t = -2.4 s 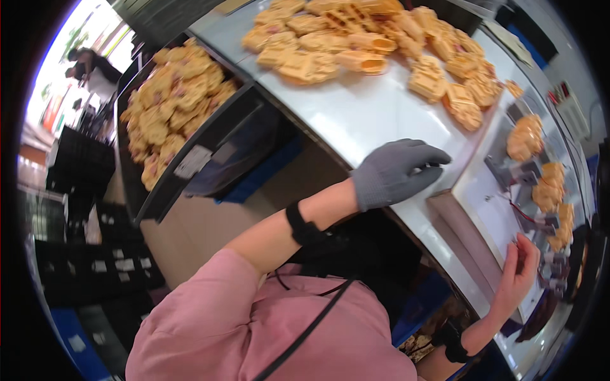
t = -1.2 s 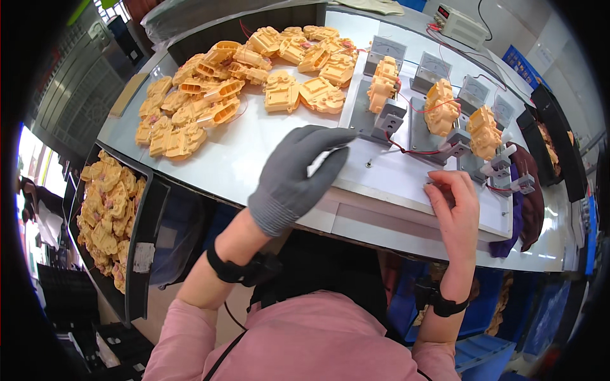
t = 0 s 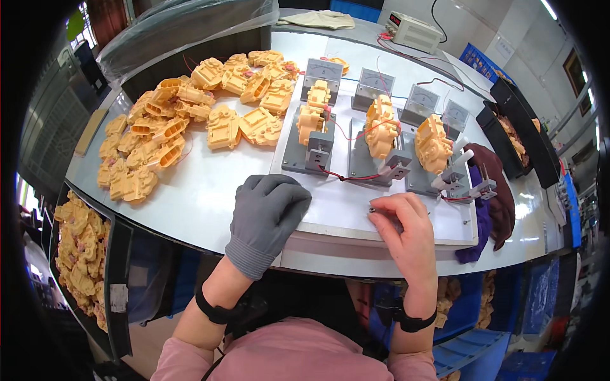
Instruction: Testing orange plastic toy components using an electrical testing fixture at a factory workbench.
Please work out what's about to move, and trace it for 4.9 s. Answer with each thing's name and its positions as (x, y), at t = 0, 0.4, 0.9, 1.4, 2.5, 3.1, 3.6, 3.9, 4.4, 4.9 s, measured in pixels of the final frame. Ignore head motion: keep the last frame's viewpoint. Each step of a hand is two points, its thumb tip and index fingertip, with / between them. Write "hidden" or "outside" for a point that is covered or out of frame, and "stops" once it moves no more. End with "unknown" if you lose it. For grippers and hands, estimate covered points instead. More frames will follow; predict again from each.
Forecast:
left hand: (301, 204)/(301, 196) (301, 202)/(301, 194) (302, 201)/(303, 192) (299, 202)/(301, 192) (302, 200)/(302, 192) (299, 201)/(300, 191) (297, 196)/(297, 190) (295, 196)/(295, 188) (292, 201)/(294, 191) (284, 203)/(288, 193)
right hand: (373, 218)/(378, 208) (374, 218)/(378, 208) (377, 217)/(379, 208) (377, 214)/(377, 208) (375, 213)/(378, 209) (378, 210)/(380, 206) (453, 210)/(452, 203) (434, 220)/(435, 211) (426, 220)/(427, 212) (422, 221)/(426, 215)

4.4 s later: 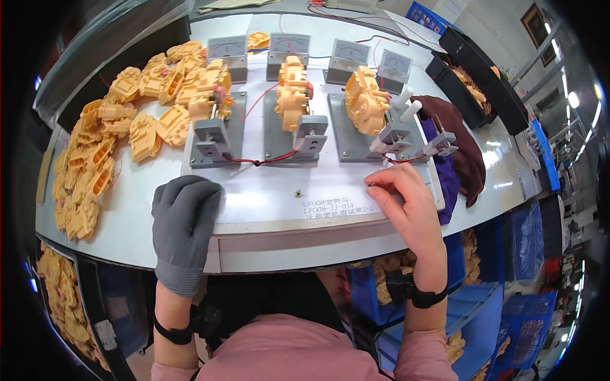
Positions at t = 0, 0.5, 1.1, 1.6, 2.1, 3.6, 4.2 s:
left hand: (213, 201)/(213, 189) (206, 204)/(207, 192) (203, 203)/(205, 193) (202, 202)/(201, 192) (207, 202)/(207, 191) (400, 80)/(403, 74) unknown
right hand: (375, 190)/(375, 181) (370, 193)/(374, 186) (370, 195)/(372, 186) (373, 192)/(376, 186) (373, 188)/(376, 184) (385, 151)/(395, 139) (398, 141)/(403, 123)

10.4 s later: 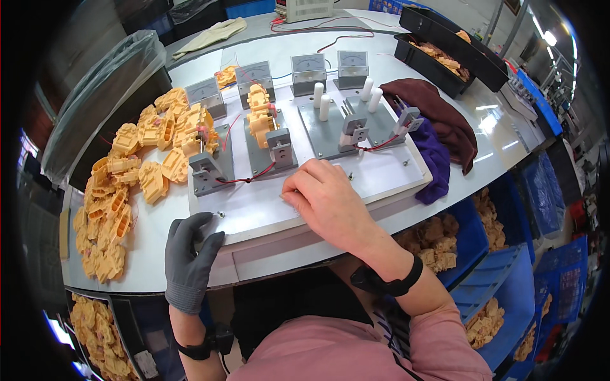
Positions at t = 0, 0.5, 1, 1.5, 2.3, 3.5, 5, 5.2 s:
orange plastic toy gearbox: (260, 115) (260, 115) (275, 127) (281, 127) hidden hidden hidden hidden
left hand: (220, 239)/(208, 219) (205, 228)/(192, 200) (252, 137)/(283, 107) (268, 157)/(293, 112) (228, 254)/(218, 225) (220, 254)/(213, 235) unknown
right hand: (288, 198)/(291, 192) (286, 192)/(293, 174) (274, 178)/(284, 143) (303, 187)/(333, 130) (526, 275)/(527, 278) (228, 216)/(232, 210) stops

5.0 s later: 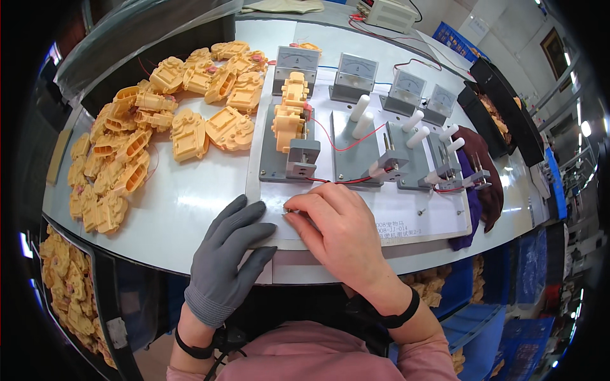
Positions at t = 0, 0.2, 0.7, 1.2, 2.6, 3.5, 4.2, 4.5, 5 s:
right hand: (292, 215)/(297, 206) (291, 216)/(295, 208) (288, 217)/(292, 210) (289, 219)/(291, 213) (291, 214)/(296, 209) (291, 208)/(296, 204) (298, 210)/(311, 194) (293, 215)/(299, 202) (287, 208)/(290, 202)

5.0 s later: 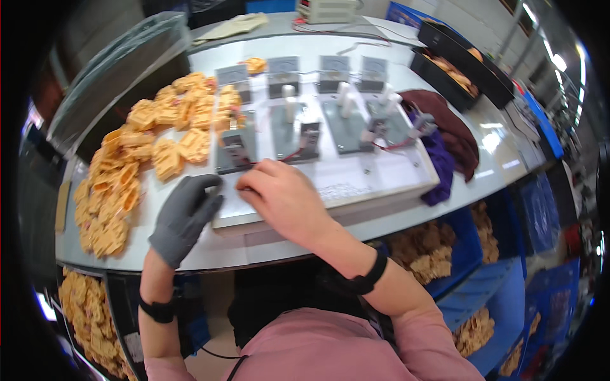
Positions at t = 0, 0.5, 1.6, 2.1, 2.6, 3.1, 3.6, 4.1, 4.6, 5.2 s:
orange plastic toy gearbox: (227, 110) (227, 110) (227, 110) (227, 110) (230, 109) (315, 234) (425, 257) hidden hidden hidden
orange plastic toy gearbox: (167, 160) (167, 160) (167, 160) (167, 160) (167, 160) (167, 160) (167, 160) (167, 160) (167, 188) (157, 207)
left hand: (218, 200)/(216, 182) (218, 200)/(214, 182) (222, 202)/(217, 182) (221, 91)/(220, 88) (232, 112)/(220, 80) (299, 245)/(322, 202) (315, 266)/(322, 231) (181, 194)/(166, 163) (176, 206)/(165, 180) (134, 192)/(156, 178)
right hand: (244, 193)/(246, 188) (244, 194)/(246, 191) (248, 187)/(257, 149) (238, 185)/(242, 139) (228, 198)/(226, 158) (317, 262)/(314, 216) (436, 260)/(432, 251) (481, 222)/(486, 216) (393, 274)/(384, 263) (260, 167)/(264, 129)

